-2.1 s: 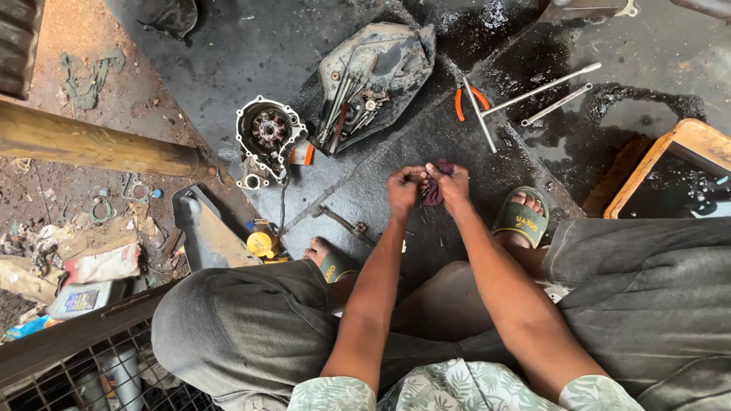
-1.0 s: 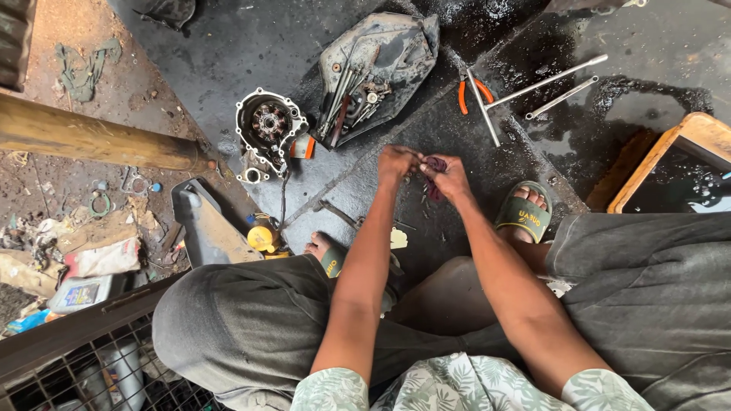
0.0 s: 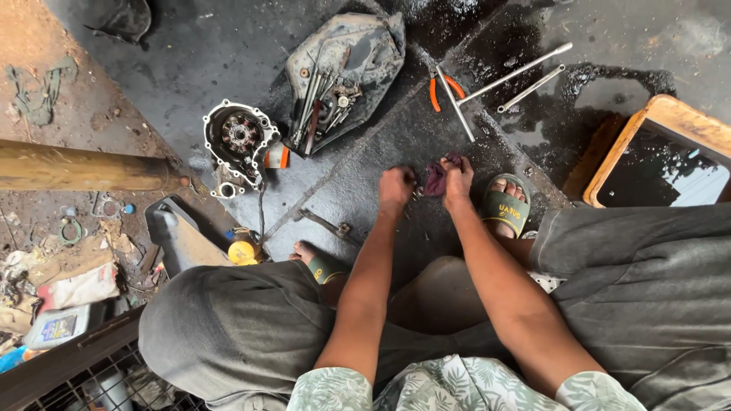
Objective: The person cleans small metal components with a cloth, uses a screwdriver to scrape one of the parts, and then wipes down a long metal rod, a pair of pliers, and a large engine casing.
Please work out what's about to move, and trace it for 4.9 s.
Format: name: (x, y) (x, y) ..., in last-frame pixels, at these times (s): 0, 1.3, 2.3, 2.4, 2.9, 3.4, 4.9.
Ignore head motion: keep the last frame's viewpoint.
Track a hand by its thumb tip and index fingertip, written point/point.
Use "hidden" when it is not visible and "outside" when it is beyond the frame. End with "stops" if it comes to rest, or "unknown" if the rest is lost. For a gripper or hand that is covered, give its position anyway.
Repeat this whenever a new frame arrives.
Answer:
maroon cloth rag: (437, 177) (416, 189) (412, 176) (408, 177) (419, 178) (455, 176) (424, 182)
small metal bolt: (413, 186) (404, 173) (389, 161) (395, 162) (397, 157) (347, 128) hidden
left hand: (407, 179)/(411, 175) (405, 169)/(408, 161) (386, 155)/(394, 166) (394, 157)/(402, 172) (396, 149)/(397, 149) (359, 133)/(363, 131) (411, 166)/(411, 162)
right hand: (443, 159)/(449, 153) (413, 166)/(410, 161) (403, 170)/(404, 155) (395, 172)/(394, 159) (411, 162)/(414, 159) (479, 153)/(481, 156) (414, 169)/(414, 167)

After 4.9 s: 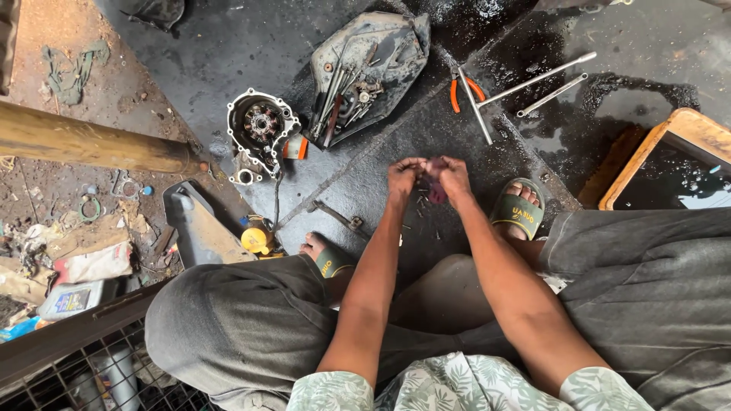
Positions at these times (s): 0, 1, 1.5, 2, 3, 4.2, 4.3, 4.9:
maroon cloth rag: (436, 180) (437, 185) (447, 185) (477, 152) (431, 175) (410, 164) (414, 167) (418, 188)
short silver bolt: hidden hidden hidden (403, 181) (416, 173) (408, 156) (408, 163) (410, 165)
left hand: (424, 163)/(425, 160) (424, 173)/(432, 167) (376, 128)/(361, 113) (400, 178)/(405, 171) (414, 176)/(417, 163) (403, 159)/(404, 166) (407, 165)/(403, 177) (408, 165)/(410, 161)
right hand: (427, 167)/(427, 164) (426, 162)/(427, 166) (444, 153)/(446, 162) (491, 136)/(491, 135) (425, 161)/(426, 157) (407, 159)/(405, 154) (410, 160)/(409, 153) (409, 168)/(408, 168)

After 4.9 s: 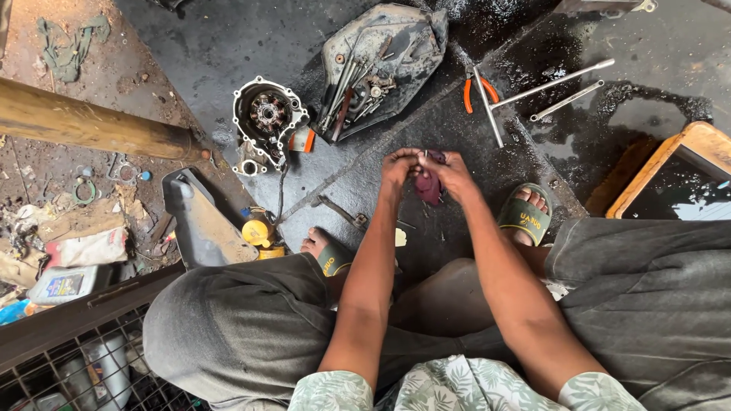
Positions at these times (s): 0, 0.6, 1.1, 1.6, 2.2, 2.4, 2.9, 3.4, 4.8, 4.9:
maroon cloth rag: (428, 180) (429, 163) (462, 166) (445, 153) (436, 159) (435, 150) (439, 153) (442, 147) (436, 160) (431, 156)
small metal fastener: hidden hidden hidden (418, 167) (428, 155) (428, 152) (429, 155) (432, 149) hidden hidden
left hand: (417, 157)/(420, 153) (408, 145)/(412, 144) (393, 134)/(390, 137) (418, 164)/(418, 162) (423, 157)/(427, 150) (424, 157)/(426, 148) (428, 156)/(429, 153) (429, 151)/(431, 147) (418, 157)/(420, 151) (415, 158)/(417, 153)
right hand: (420, 160)/(419, 160) (421, 166)/(420, 158) (471, 142)/(475, 141) (458, 135)/(456, 136) (434, 141)/(438, 140) (431, 142)/(433, 133) (435, 139)/(437, 140) (448, 131)/(449, 131) (436, 151)/(440, 141) (431, 154)/(433, 141)

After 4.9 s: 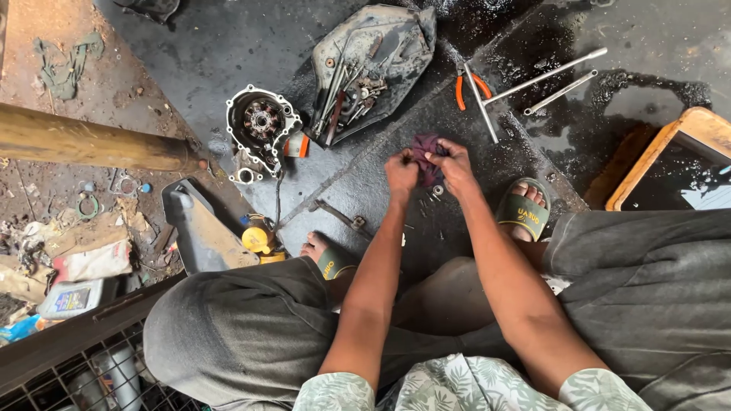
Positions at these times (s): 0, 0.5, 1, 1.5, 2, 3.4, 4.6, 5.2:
maroon cloth rag: (426, 158) (430, 162) (446, 160) (456, 169) (435, 175) (460, 165) (458, 143) (452, 156)
small metal fastener: (413, 158) (421, 163) (361, 108) hidden hidden hidden hidden hidden
left hand: (410, 160)/(412, 155) (421, 162)/(422, 158) (368, 111)/(371, 105) (411, 175)/(413, 164) (419, 164)/(424, 159) (428, 174)/(424, 166) (414, 142)/(417, 134) (356, 82)/(359, 72)
right hand: (425, 155)/(427, 143) (429, 139)/(437, 147) (463, 133)/(463, 134) (472, 144)/(474, 149) (434, 154)/(435, 154) (461, 150)/(467, 145) (476, 119)/(463, 120) (470, 131)/(457, 134)

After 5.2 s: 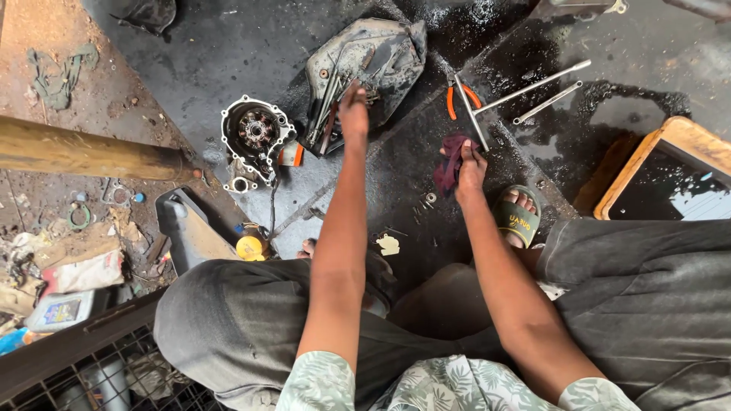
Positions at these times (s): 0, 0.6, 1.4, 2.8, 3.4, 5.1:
maroon cloth rag: (450, 162) (458, 161) (451, 162) (392, 75) (395, 97) hidden
round metal washer: (431, 198) (431, 198) (429, 191) (359, 71) (375, 89) hidden
left hand: (359, 89)/(361, 80) (417, 182)/(424, 175) (429, 198)/(428, 183) (366, 76)/(354, 65) (375, 81)/(369, 65) unknown
right hand: (468, 139)/(455, 141) (486, 140)/(474, 139) (474, 139)/(466, 141) (380, 83)/(373, 57) (382, 90)/(382, 68) unknown

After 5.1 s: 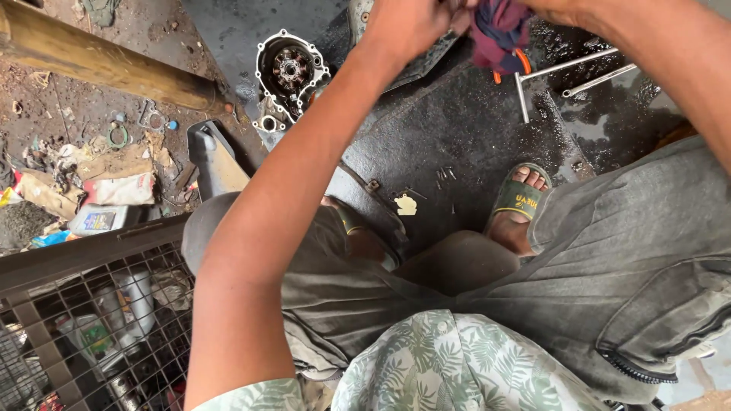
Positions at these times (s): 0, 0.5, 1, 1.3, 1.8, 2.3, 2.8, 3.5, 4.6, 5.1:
maroon cloth rag: hidden hidden (510, 29) (496, 28) (486, 31) (499, 88) (485, 71) (466, 53) (488, 86) (496, 56)
long silver bolt: hidden hidden hidden (448, 185) (455, 167) (449, 84) (449, 66) (449, 64) (448, 77) (378, 70)

